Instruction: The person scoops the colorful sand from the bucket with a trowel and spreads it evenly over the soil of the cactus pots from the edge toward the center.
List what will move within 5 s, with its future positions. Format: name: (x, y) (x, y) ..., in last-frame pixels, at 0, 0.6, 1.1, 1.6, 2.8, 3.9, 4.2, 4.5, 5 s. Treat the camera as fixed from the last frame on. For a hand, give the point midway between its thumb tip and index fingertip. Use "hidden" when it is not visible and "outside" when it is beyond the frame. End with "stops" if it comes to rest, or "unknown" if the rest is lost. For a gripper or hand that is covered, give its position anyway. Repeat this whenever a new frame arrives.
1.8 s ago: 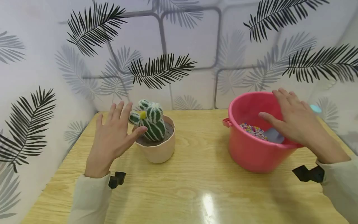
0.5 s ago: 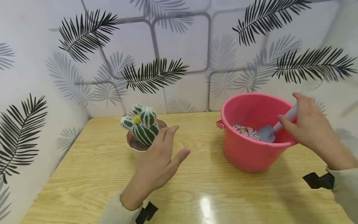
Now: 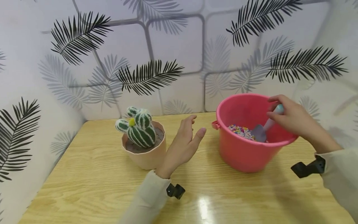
light blue plastic trowel: (267, 126) (263, 124) (266, 121) (262, 117) (251, 123) (255, 118) (259, 115) (261, 112) (264, 112)
left hand: (200, 120) (221, 118) (225, 119) (227, 120) (227, 122) (227, 122) (227, 122) (227, 122) (224, 121)
right hand: (260, 108) (249, 108) (253, 99) (249, 100) (240, 108) (276, 91) (284, 91) (289, 91) (294, 91)

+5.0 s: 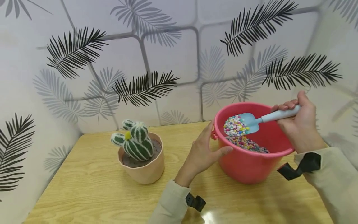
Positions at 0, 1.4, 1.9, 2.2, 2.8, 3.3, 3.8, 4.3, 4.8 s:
light blue plastic trowel: (261, 120) (262, 122) (261, 119) (256, 118) (244, 120) (233, 120) (223, 120) (211, 121) (200, 122)
left hand: (221, 130) (216, 133) (209, 132) (201, 133) (184, 140) (171, 145) (157, 150) (135, 152) (125, 149)
right hand: (289, 97) (290, 100) (293, 99) (288, 99) (274, 100) (263, 100) (253, 100) (240, 100) (228, 101)

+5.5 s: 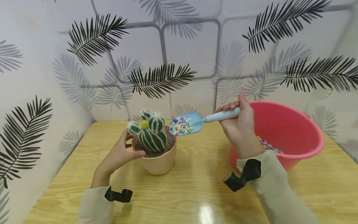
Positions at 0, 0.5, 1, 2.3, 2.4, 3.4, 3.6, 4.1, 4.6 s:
light blue plastic trowel: (204, 120) (200, 124) (198, 127) (194, 130) (195, 130) (194, 129) (193, 128) (192, 128) (194, 125)
left hand: (144, 136) (148, 139) (148, 141) stops
right hand: (235, 100) (229, 103) (226, 105) (218, 107) (218, 106) (213, 103) (210, 102) (208, 102) (210, 97)

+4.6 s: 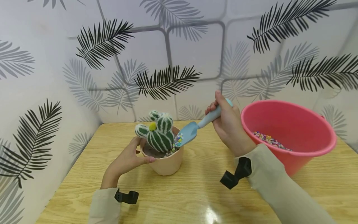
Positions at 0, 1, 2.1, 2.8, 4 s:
light blue plastic trowel: (200, 126) (194, 129) (202, 128) (212, 126) (246, 127)
left hand: (154, 143) (155, 144) (154, 143) (149, 148) (175, 169)
right hand: (215, 98) (204, 103) (217, 102) (227, 100) (266, 99)

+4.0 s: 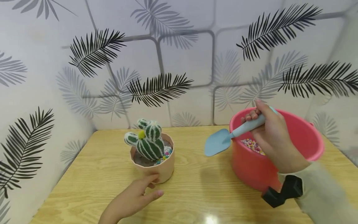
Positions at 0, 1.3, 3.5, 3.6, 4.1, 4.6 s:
light blue plastic trowel: (234, 134) (275, 120) (279, 132) (279, 134) (275, 137) (275, 138)
left hand: (165, 177) (186, 161) (235, 126) (238, 129) (242, 131) (242, 131)
right hand: (252, 106) (309, 94) (276, 105) (273, 108) (262, 118) (263, 117)

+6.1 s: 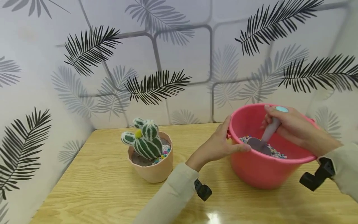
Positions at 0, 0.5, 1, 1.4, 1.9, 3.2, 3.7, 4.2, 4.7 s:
light blue plastic trowel: (265, 138) (282, 137) (262, 140) (262, 136) (265, 133) (282, 125) (285, 127) (282, 126) (277, 123)
left hand: (240, 129) (238, 128) (242, 130) (242, 131) (242, 130) (242, 130) (242, 130) (235, 129) (222, 130)
right hand: (261, 114) (269, 115) (245, 121) (262, 106) (286, 102) (319, 98) (322, 100) (321, 103) (316, 102)

